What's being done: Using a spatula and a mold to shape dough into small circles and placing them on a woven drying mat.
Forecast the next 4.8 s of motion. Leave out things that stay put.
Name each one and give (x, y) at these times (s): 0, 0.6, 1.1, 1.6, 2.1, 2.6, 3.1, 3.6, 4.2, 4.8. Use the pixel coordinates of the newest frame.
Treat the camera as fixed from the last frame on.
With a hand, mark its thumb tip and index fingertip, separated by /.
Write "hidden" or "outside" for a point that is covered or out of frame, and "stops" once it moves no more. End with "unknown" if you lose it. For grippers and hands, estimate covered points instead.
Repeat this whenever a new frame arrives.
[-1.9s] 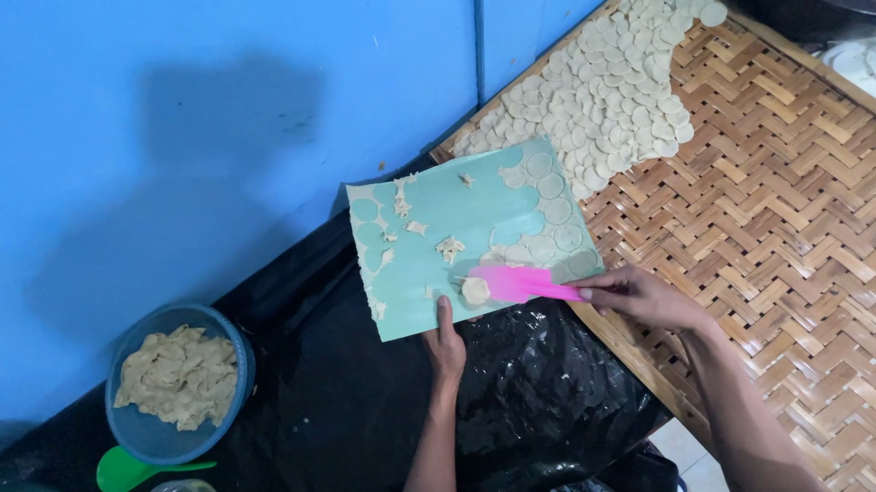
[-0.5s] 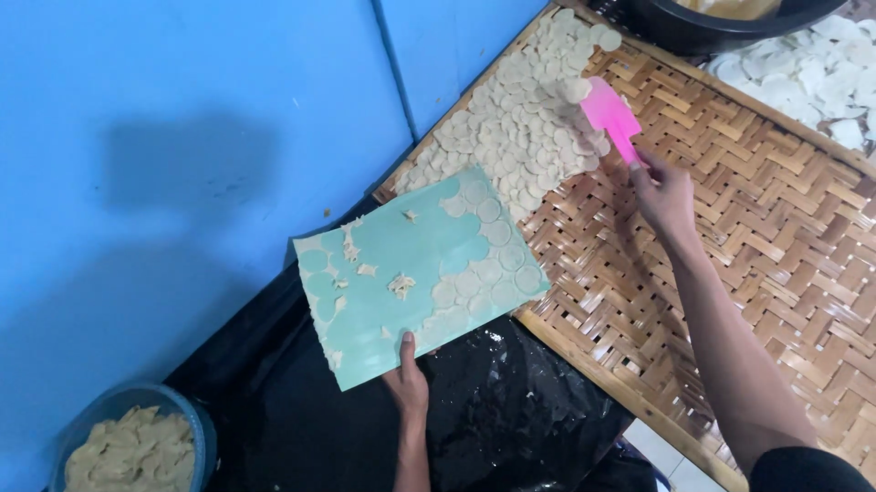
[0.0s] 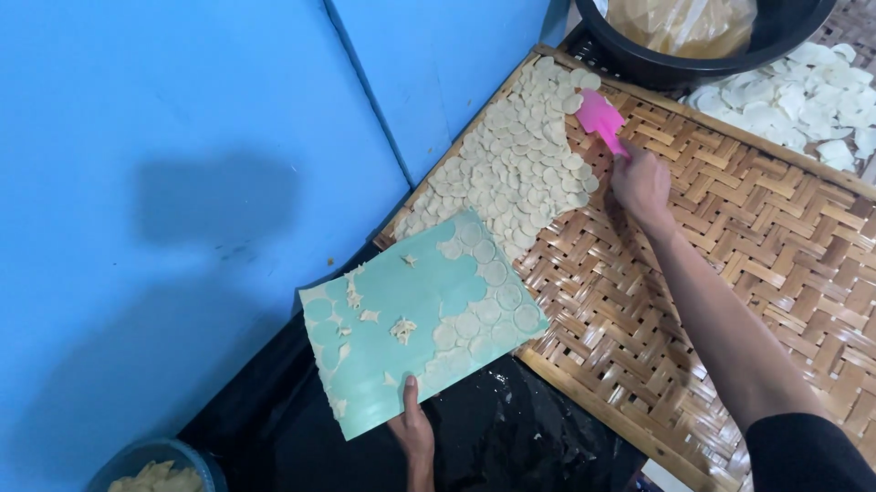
pink spatula: (604, 122) (536, 190) (493, 325) (488, 332) (484, 335) (489, 330) (486, 328) (606, 156) (611, 101) (558, 198)
small dough circle: (445, 336) (445, 336) (445, 336) (445, 336) (442, 333) (438, 336) (439, 322) (573, 132) (582, 84) hidden
left hand: (409, 379)/(393, 366) (399, 376)/(395, 360) (385, 383)/(399, 362) (384, 387)/(399, 363) (383, 384)/(403, 363) (384, 385)/(400, 361) (386, 385)/(401, 362) (392, 382)/(404, 361) (395, 380)/(397, 362) (400, 382)/(418, 367)
right hand: (619, 154)/(620, 139) (585, 235)/(574, 220) (550, 355)/(537, 333) (542, 363)/(529, 343) (548, 362)/(533, 349) (545, 361)/(532, 340) (547, 359)/(533, 347) (626, 199)/(628, 184) (627, 131)/(630, 117) (610, 243)/(598, 226)

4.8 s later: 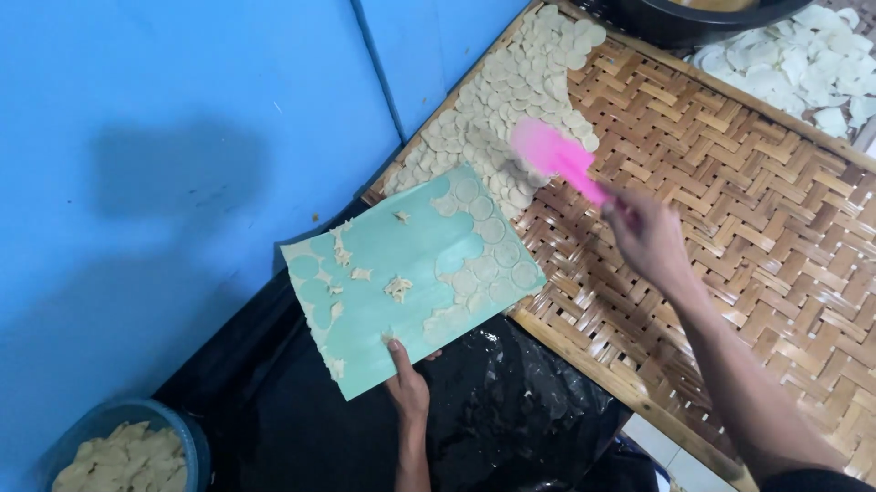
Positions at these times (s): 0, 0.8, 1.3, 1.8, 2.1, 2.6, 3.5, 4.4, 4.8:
pink spatula: (561, 157) (519, 273) (515, 277) (512, 280) (509, 278) (488, 298) (474, 299) (379, 301) (402, 232)
small dough circle: (465, 283) (465, 283) (465, 283) (465, 283) (460, 281) (437, 303) (423, 308) (427, 323) (430, 299)
right hand: (612, 205)/(600, 188) (574, 311)/(565, 294) (574, 315)/(560, 293) (571, 312)/(560, 297) (570, 312)/(558, 295) (560, 321)/(541, 311) (542, 316)/(530, 309) (438, 328)/(432, 314) (433, 307)/(434, 297)

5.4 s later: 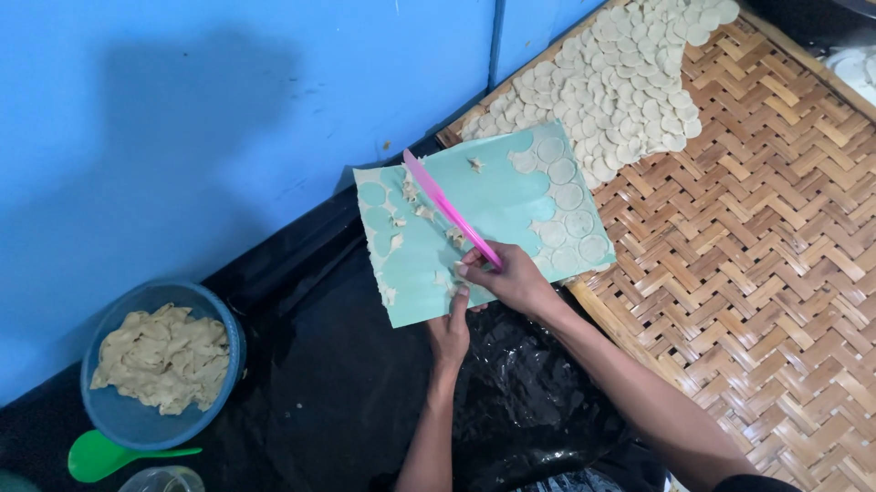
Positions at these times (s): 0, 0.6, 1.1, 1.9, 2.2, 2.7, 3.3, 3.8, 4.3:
mint green plastic sheet: (480, 221) (472, 229) (470, 243) (477, 242) (479, 234) (476, 218) (485, 217) stops
pink spatula: (445, 205) (545, 130) (714, 21) outside outside (542, 294) (493, 318) (488, 321) (498, 277)
small dough circle: (460, 268) (537, 205) (705, 86) hidden hidden hidden hidden hidden hidden
left hand: (464, 290)/(465, 276) (463, 292)/(464, 280) (448, 304)/(430, 285) (466, 296)/(439, 281) (469, 299)/(437, 284) (456, 288)/(428, 274) (421, 290)/(439, 261) (418, 288)/(444, 257) (441, 282)/(452, 256)
right hand: (460, 274)/(467, 270) (540, 211)/(544, 206) (709, 90)/(712, 91) (710, 45)/(718, 41) (768, 30)/(749, 51) (621, 324)/(607, 314) (553, 345)/(538, 322) (532, 345)/(518, 326) (553, 319)/(544, 313)

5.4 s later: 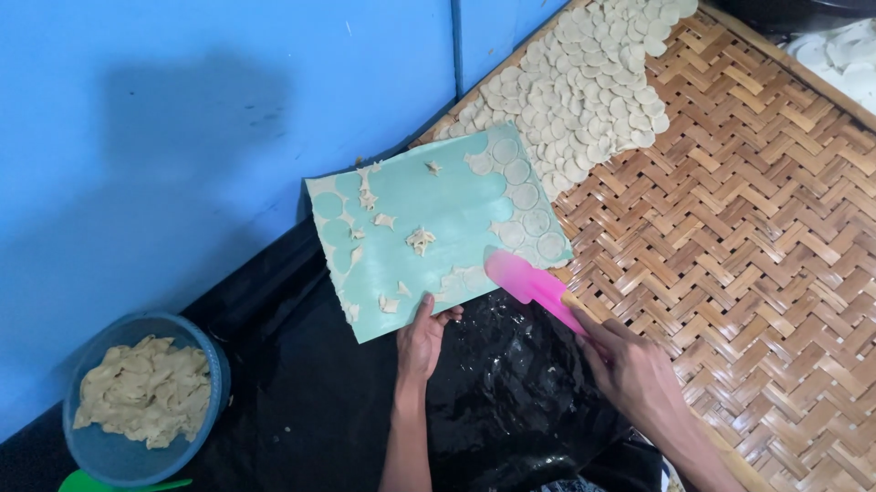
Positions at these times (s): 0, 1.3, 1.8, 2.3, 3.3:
pink spatula: (535, 286) (513, 278) (689, 122) (684, 77) (510, 276)
small dough circle: (475, 277) (466, 259) (655, 91) (654, 53) hidden
left hand: (427, 295)/(440, 283) (404, 293)/(434, 282) (409, 291)/(435, 278) (407, 289)/(436, 278) (399, 300)/(438, 283)
right hand: (581, 343)/(571, 300) (575, 327)/(558, 307) (705, 178)/(710, 158) (698, 129)/(700, 107) (567, 321)/(556, 294)

